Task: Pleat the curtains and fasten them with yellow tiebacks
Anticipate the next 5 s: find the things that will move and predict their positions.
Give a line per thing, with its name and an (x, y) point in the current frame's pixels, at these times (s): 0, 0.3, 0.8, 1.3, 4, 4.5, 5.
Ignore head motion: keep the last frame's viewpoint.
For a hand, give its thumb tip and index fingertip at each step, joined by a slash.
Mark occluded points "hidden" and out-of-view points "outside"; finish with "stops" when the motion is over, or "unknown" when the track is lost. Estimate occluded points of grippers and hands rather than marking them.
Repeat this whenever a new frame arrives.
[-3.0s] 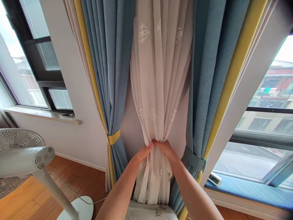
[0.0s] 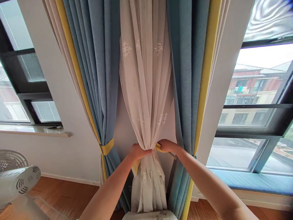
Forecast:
white embroidered sheer curtain: (146, 107) (146, 110) (145, 113) (145, 113) (145, 109) stops
yellow fabric tieback: (158, 147) (163, 154) (132, 167) (145, 167) (146, 140) stops
left hand: (151, 151)/(148, 145) (152, 151)/(147, 142) (134, 161)/(133, 153) (140, 164)/(140, 164) (141, 167)/(138, 162) unknown
right hand: (159, 147)/(157, 147) (165, 149)/(160, 147) (158, 157)/(154, 159) (152, 156)/(150, 159) unknown

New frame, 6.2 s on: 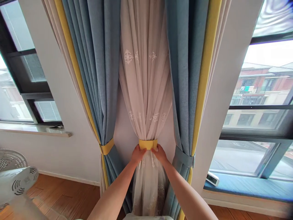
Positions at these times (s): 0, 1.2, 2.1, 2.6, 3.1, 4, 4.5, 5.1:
blue curtain with yellow stripe: (188, 110) (186, 111) (178, 116) stops
yellow fabric tieback: (107, 147) (107, 147) (107, 147) (107, 147) (107, 147) (105, 157) (123, 152) (141, 202)
blue fabric tieback: (184, 158) (189, 160) (181, 202) outside hidden hidden hidden hidden
left hand: (145, 153)/(141, 147) (189, 160)/(185, 159) outside/(180, 208) outside (106, 174)/(108, 173) (101, 157)/(100, 159) (99, 162)/(94, 152) outside
right hand: (152, 149)/(153, 146) (191, 163)/(192, 164) unknown

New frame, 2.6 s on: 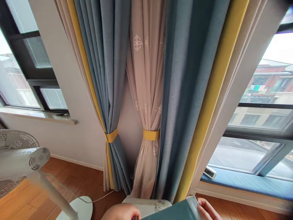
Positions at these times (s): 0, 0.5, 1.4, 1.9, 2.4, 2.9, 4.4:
yellow fabric tieback: (151, 134) (151, 134) (151, 134) (151, 134) (151, 134) (151, 134) (169, 143)
yellow fabric tieback: (111, 136) (111, 136) (110, 144) (127, 140) (143, 184) hidden outside
blue fabric tieback: (174, 211) hidden hidden hidden hidden hidden outside
left hand: outside (111, 159)/(112, 159) (107, 144)/(106, 146) (106, 147)/(101, 139) (127, 201)/(128, 201) (138, 165)/(141, 163) (129, 139)/(127, 135)

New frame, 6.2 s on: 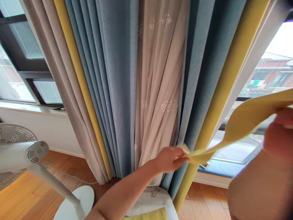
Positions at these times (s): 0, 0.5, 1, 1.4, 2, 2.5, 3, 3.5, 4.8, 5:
blue curtain with yellow stripe: (112, 98) (112, 98) (112, 98) (112, 98) (108, 95) (109, 99) (113, 98) (119, 99) (117, 100) (116, 99)
yellow fabric tieback: (224, 141) (163, 176) (143, 206) (143, 206) hidden hidden hidden hidden hidden hidden
left hand: (184, 157)/(184, 157) (135, 184)/(134, 185) (123, 182)/(125, 180) (135, 135)/(131, 130) (119, 134)/(120, 134) (108, 142)/(109, 142) (135, 150)/(135, 147) (121, 127)/(116, 124) (114, 131)/(105, 126) (115, 131)/(114, 131)

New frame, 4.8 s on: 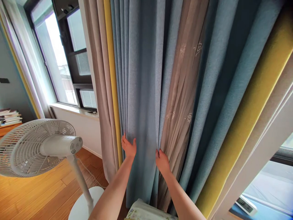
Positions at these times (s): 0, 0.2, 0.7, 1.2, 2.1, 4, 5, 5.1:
left hand: (134, 138)/(126, 133) (135, 139)/(134, 138) (150, 147)/(149, 149) (149, 148)/(152, 150) (145, 148)/(144, 149) (124, 140)/(122, 136) (142, 159)/(147, 152) (133, 150)/(132, 142)
right hand: (157, 150)/(154, 150) (156, 150)/(154, 149) (152, 149)/(150, 148) (149, 151)/(149, 149) (150, 149)/(149, 149) (151, 150)/(150, 151) (147, 149)/(147, 151) (148, 149)/(148, 152)

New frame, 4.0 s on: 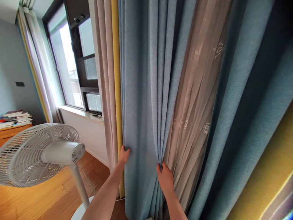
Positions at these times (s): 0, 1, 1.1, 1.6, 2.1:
left hand: (128, 148)/(126, 144) (148, 173)/(154, 165) (138, 162)/(137, 152) (142, 160)/(142, 157) (147, 174)/(152, 167)
right hand: (158, 163)/(158, 164) (154, 161)/(154, 164) (155, 161)/(155, 165) (152, 160)/(152, 164) (152, 161)/(153, 165)

